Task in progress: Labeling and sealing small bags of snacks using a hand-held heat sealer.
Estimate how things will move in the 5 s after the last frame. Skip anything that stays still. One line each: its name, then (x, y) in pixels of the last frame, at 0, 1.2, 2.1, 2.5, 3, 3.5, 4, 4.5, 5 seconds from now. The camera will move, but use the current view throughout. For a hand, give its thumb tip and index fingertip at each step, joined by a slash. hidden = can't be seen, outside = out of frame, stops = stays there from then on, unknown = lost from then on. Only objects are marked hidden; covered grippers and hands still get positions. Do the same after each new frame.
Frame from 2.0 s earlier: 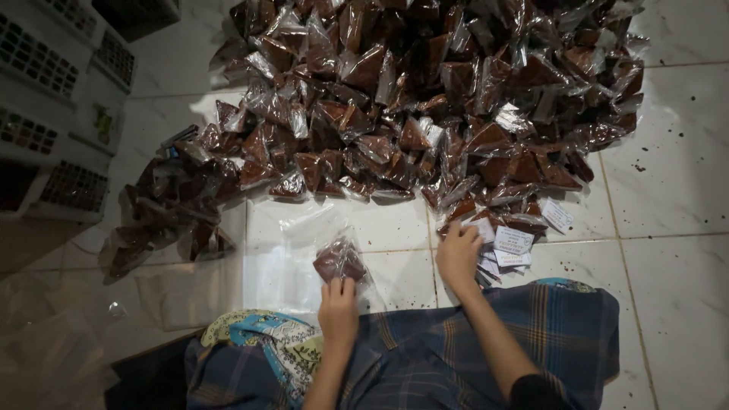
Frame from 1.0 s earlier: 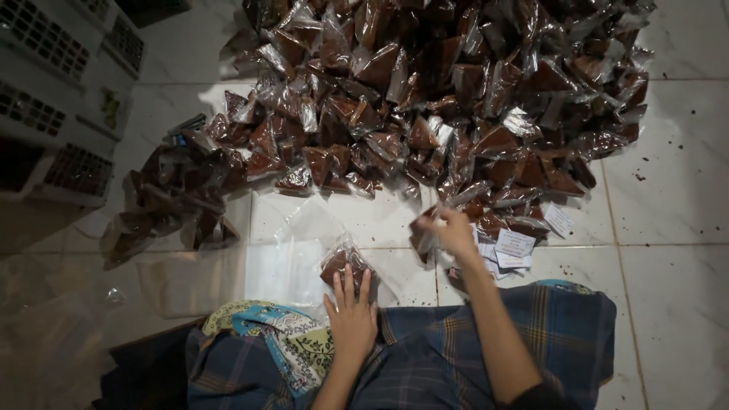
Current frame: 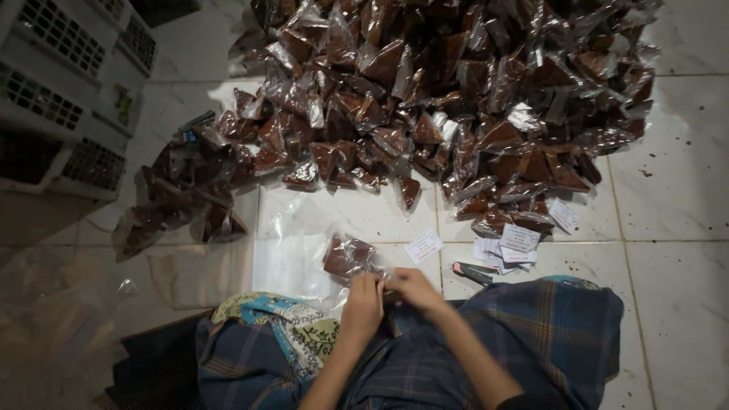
clear plastic snack bag: (353, 262) (367, 262) (364, 256) (364, 256) (364, 256) (354, 261) (356, 257) (352, 235) (354, 246)
white paper label: (519, 238) (519, 238) (519, 238) (519, 238) (519, 238) (519, 238) (519, 238) (519, 238) (486, 218)
wrapped brown triangular snack: (391, 290) (384, 268) hidden hidden hidden hidden hidden hidden hidden
wrapped brown triangular snack: (364, 180) (364, 180) (364, 181) (375, 195) (392, 247) (412, 247) (396, 266) hidden hidden
wrapped brown triangular snack: (408, 191) (408, 191) (410, 190) (422, 226) (426, 256) (416, 251) (401, 267) hidden hidden
left hand: (382, 286)/(379, 280) (402, 285)/(401, 280) (371, 207)/(376, 195) (370, 191)/(369, 195) (396, 256)/(385, 241) (418, 297)/(383, 263) (400, 290)/(392, 261) (360, 267)/(364, 265) (379, 272)/(390, 248)
right hand: (385, 285)/(388, 289) (390, 274)/(388, 255) (409, 194)/(416, 185) (409, 228)/(416, 219) (420, 262)/(419, 244) (403, 254)/(409, 231) (396, 268)/(408, 250) (418, 277)/(410, 270) (500, 231)/(503, 228)

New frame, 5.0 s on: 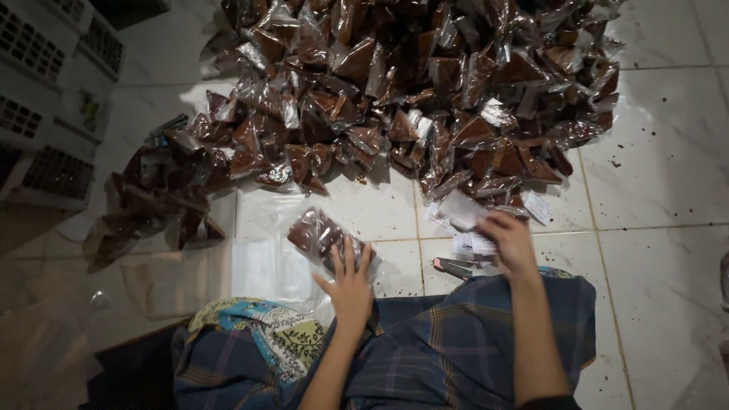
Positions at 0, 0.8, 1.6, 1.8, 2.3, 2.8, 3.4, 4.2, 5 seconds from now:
clear plastic snack bag: (330, 244) (326, 234) (315, 240) (316, 237) (327, 251) (327, 251) (330, 258) (337, 254) (339, 257)
white paper label: (462, 211) (343, 247) (335, 258) (335, 260) (335, 263) (335, 263) (341, 269) (341, 254) (347, 256)
wrapped brown triangular snack: hidden hidden (378, 204) (412, 222) (424, 229) (387, 241) (404, 240) (376, 263) hidden
wrapped brown triangular snack: hidden hidden hidden hidden (466, 238) (418, 237) (407, 243) (380, 265) hidden
left hand: (360, 269)/(369, 244) (346, 241)/(335, 219) (346, 263)/(326, 235) (352, 246)/(341, 232) (435, 239)/(415, 231) (391, 251)/(397, 247) (398, 294)/(389, 274) (383, 289)/(380, 284) (415, 302)/(400, 272)
right hand: (477, 224)/(480, 220) (349, 253)/(362, 273) (371, 225)/(367, 198) (404, 242)/(412, 208) (463, 240)/(504, 211) (409, 249)/(434, 222) (391, 248)/(413, 223) (382, 267)/(377, 254) (406, 245)/(395, 259)

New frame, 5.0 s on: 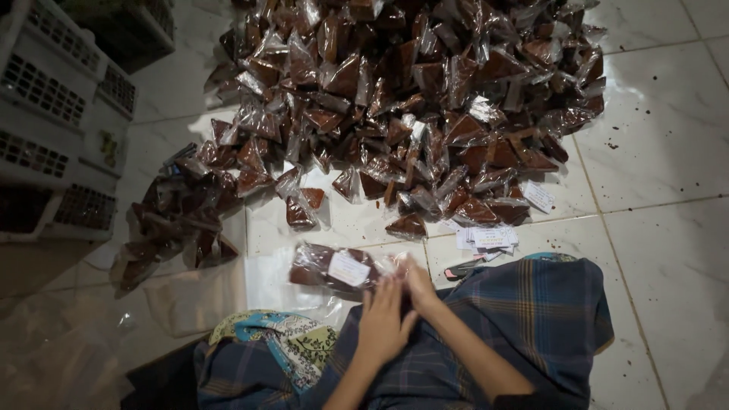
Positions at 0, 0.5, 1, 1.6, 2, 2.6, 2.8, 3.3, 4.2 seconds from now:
clear plastic snack bag: (341, 271) (415, 289) (434, 298) (401, 320) (395, 317) (407, 311) (400, 314) (396, 303) (410, 302)
pink and black hand sealer: (462, 270) (462, 270) (462, 270) (462, 270) (462, 270) (456, 275) (437, 251) (417, 292) (439, 264)
left hand: (416, 310)/(400, 281) (418, 316)/(414, 284) (412, 316)/(407, 293) (408, 334)/(397, 333) (414, 329)/(379, 285) (416, 313)/(416, 297) (401, 309)/(397, 306) (399, 302)/(392, 297) (416, 320)/(399, 283)
right hand: (405, 254)/(397, 269) (423, 303)/(426, 224) (452, 305)/(441, 269) (411, 331)/(410, 293) (414, 330)/(406, 325) (456, 266)/(460, 261) (432, 256)/(431, 253) (403, 285)/(402, 295) (471, 237)/(440, 262)

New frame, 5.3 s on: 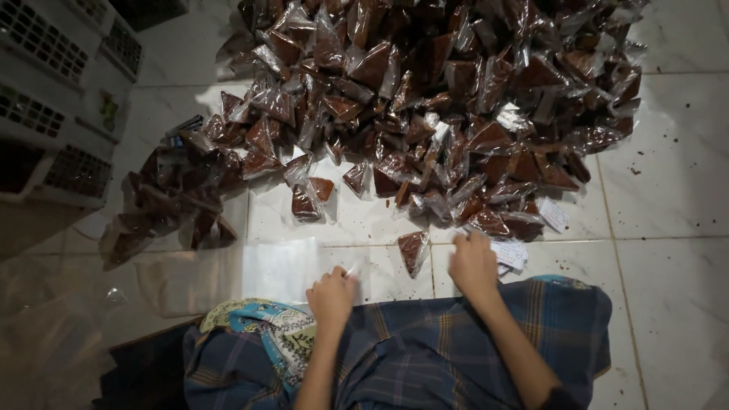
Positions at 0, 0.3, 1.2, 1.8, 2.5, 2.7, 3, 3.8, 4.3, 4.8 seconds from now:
clear plastic snack bag: (339, 269) (338, 275) (359, 265) (371, 279) (390, 260) (387, 258) (385, 263) (376, 280) stops
wrapped brown triangular snack: (412, 251) (412, 251) (408, 264) (498, 254) (474, 241) (465, 243) (422, 273) hidden hidden hidden
wrapped brown triangular snack: (439, 207) (440, 201) (413, 241) (419, 232) (433, 237) (424, 240) (386, 274) hidden hidden hidden
wrapped brown triangular snack: (320, 188) (320, 188) (320, 188) (320, 188) (320, 188) (320, 188) (320, 188) (322, 187) (326, 205) (370, 246)
wrapped brown triangular snack: hidden hidden hidden hidden hidden hidden hidden (412, 212) (407, 252) (422, 250)
left hand: (353, 278)/(344, 279) (339, 259)/(324, 287) (384, 287)/(368, 290) (434, 245)/(420, 229) (387, 274)/(382, 274) (376, 282)/(373, 276) (376, 284)/(371, 277) (327, 202)/(325, 192) (335, 213)/(333, 199) (349, 252)/(361, 244)
right hand: (456, 257)/(458, 244) (434, 212)/(444, 198) (400, 251)/(423, 233) (484, 243)/(492, 236) (422, 253)/(439, 224) (419, 256)/(428, 227) (396, 288)/(385, 261) (409, 215)/(424, 207) (407, 262)/(401, 243) (429, 261)/(426, 237)

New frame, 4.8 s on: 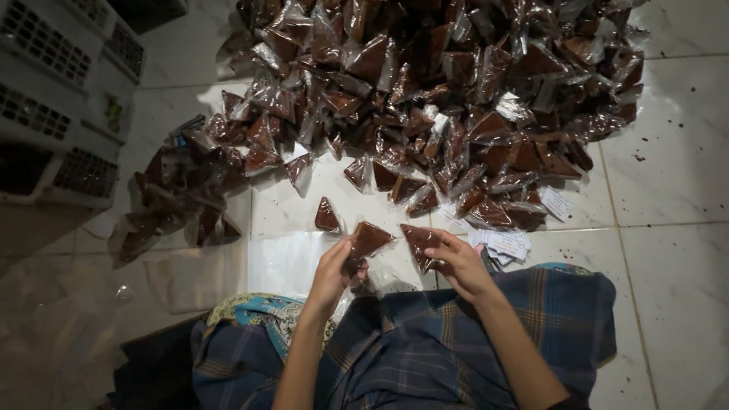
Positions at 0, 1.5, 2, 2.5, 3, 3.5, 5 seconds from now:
clear plastic snack bag: (379, 282) (379, 282) (358, 272) (355, 274) (351, 266) (354, 257) (348, 270)
wrapped brown triangular snack: (368, 240) (389, 281) (411, 273) (384, 280) hidden hidden hidden
wrapped brown triangular snack: (419, 243) (396, 301) (413, 277) (386, 283) hidden hidden hidden
wrapped brown triangular snack: (327, 216) (327, 216) (327, 216) (327, 216) (327, 216) (327, 216) (395, 248)
left hand: (347, 246)/(359, 238) (379, 279)/(384, 280) (369, 279)/(358, 251) (384, 295)/(375, 256) (364, 285)/(352, 281) (369, 260)/(349, 258) (411, 292)/(389, 264)
right hand: (425, 254)/(423, 231) (415, 313)/(396, 299) (413, 288)/(408, 280) (390, 283)/(380, 270) (388, 271)/(384, 272) (404, 241)/(403, 256) (388, 251)/(409, 223)

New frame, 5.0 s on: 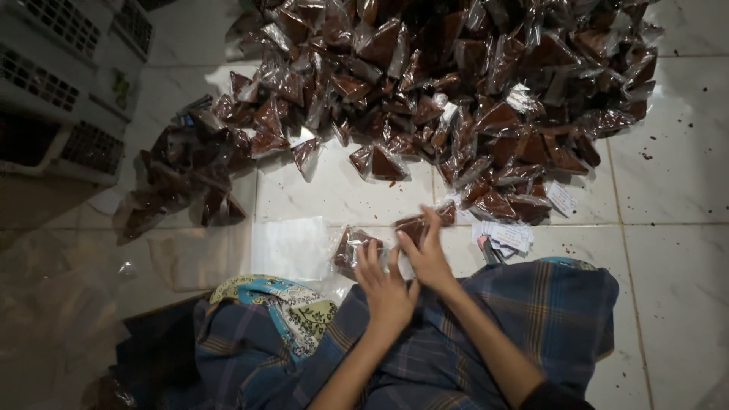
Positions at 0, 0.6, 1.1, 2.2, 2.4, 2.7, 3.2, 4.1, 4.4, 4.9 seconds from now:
clear plastic snack bag: (358, 253) (347, 236) (367, 247) (350, 240) (350, 240) (354, 246) (356, 233) (349, 220) (354, 218) (348, 224)
wrapped brown triangular snack: (411, 231) (404, 262) (395, 254) hidden hidden hidden hidden hidden hidden hidden
wrapped brown triangular snack: (444, 213) (444, 213) (444, 213) (445, 225) (442, 214) (413, 225) (401, 244) hidden hidden hidden
wrapped brown triangular snack: (387, 167) (387, 167) (387, 167) (389, 179) (391, 202) (408, 224) (395, 242) hidden hidden hidden
left hand: (418, 277)/(397, 249) (371, 270)/(367, 265) (395, 280)/(393, 272) (391, 181)/(388, 176) (398, 193)/(377, 196) (413, 277)/(381, 238) (398, 266)/(390, 236) (392, 266)/(377, 259) (383, 231)/(374, 209) (382, 238)/(369, 214)
right hand: (397, 236)/(420, 208) (414, 275)/(395, 255) (396, 253)/(391, 244) (443, 215)/(445, 212) (438, 214)/(437, 207) (407, 237)/(422, 210) (387, 258)/(398, 239) (413, 243)/(411, 241) (387, 247)/(391, 235) (413, 229)/(394, 233)

